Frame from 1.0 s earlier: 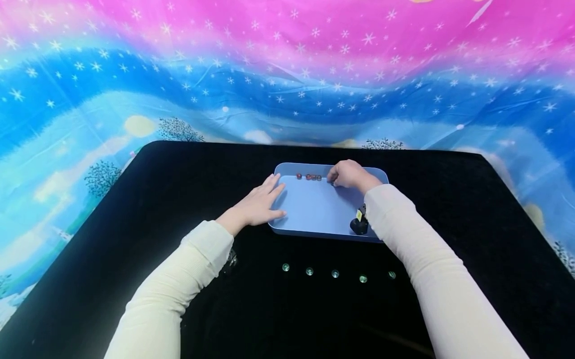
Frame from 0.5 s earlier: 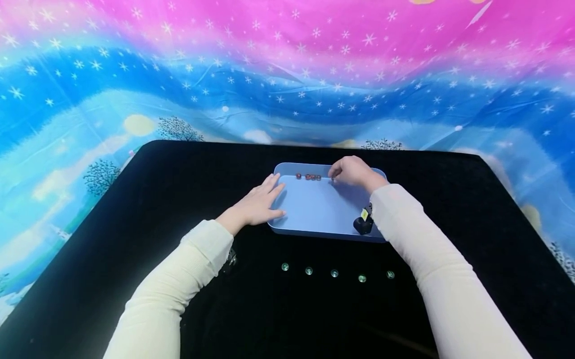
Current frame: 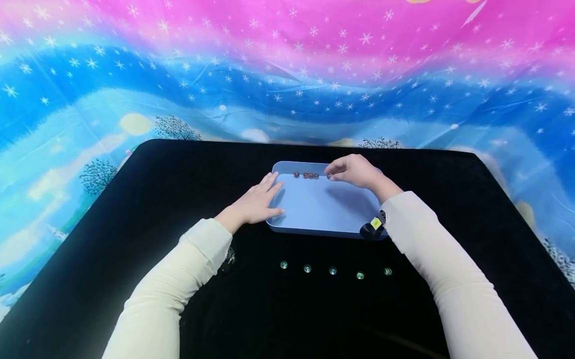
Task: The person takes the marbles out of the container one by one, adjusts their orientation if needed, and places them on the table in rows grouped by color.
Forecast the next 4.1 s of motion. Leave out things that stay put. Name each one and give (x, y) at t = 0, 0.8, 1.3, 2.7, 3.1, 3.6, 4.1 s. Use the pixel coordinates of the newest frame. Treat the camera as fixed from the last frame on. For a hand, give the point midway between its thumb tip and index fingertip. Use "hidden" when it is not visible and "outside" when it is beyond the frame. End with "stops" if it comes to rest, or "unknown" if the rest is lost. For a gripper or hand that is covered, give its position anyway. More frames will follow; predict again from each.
clear reddish glass marble: (329, 177) (324, 204) (314, 227) (278, 293) (279, 296) stops
right hand: (330, 176) (327, 205) (316, 227) (279, 297) (280, 301) (281, 301) (280, 296)

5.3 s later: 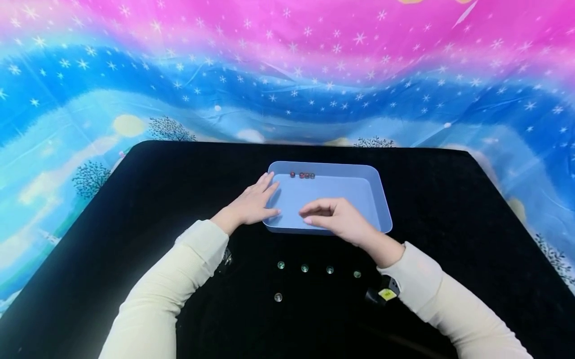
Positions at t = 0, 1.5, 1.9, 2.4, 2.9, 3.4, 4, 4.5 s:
clear reddish glass marble: (313, 176) (313, 176) (313, 176) (312, 175) (313, 176) (317, 176) (317, 172) (316, 191)
right hand: (304, 216) (315, 169) (312, 172) (311, 175) (317, 178) (320, 176) (317, 171) (318, 190)

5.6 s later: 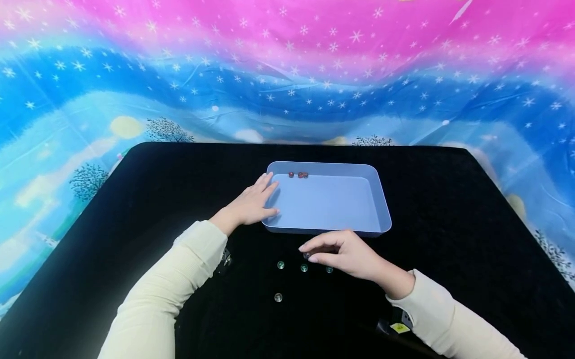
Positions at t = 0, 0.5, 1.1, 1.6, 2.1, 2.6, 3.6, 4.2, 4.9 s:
clear reddish glass marble: (306, 255) (304, 289) (303, 295) stops
right hand: (309, 255) (304, 290) (304, 298) (304, 301) (304, 302) (303, 299) (309, 255) (315, 213) (316, 170)

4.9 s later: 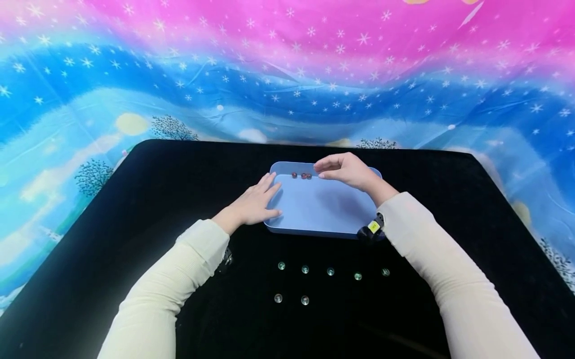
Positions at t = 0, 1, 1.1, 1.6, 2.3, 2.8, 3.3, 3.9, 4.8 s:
red glass marble: (308, 177) (308, 177) (308, 177) (310, 176) (315, 178) (316, 177) (317, 174) (313, 180) (316, 220)
right hand: (320, 171) (309, 175) (309, 175) (308, 179) (318, 179) (318, 176) (317, 173) (315, 179) (317, 218)

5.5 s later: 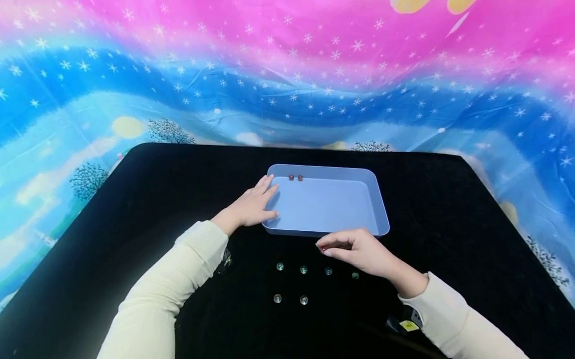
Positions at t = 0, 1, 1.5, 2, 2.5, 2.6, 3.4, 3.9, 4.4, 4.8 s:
red glass marble: (322, 249) (331, 287) (330, 303) (329, 304) stops
right hand: (324, 250) (334, 287) (330, 304) (329, 309) (329, 311) (329, 311) (329, 302) (332, 263) (332, 216) (322, 188)

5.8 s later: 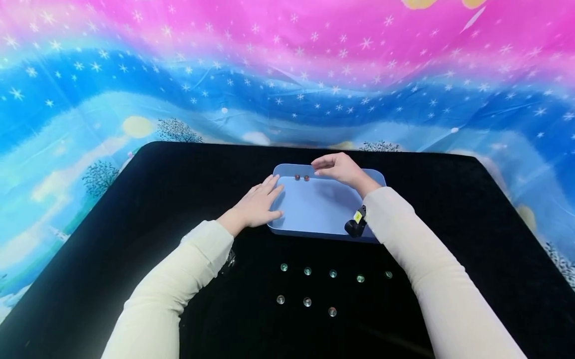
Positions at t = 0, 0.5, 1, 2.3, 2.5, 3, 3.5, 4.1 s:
red glass marble: (306, 177) (306, 177) (306, 178) (311, 177) (311, 174) (320, 181) (332, 201) (352, 230)
right hand: (316, 168) (308, 175) (303, 178) (311, 176) (311, 172) (320, 181) (333, 199) (353, 228)

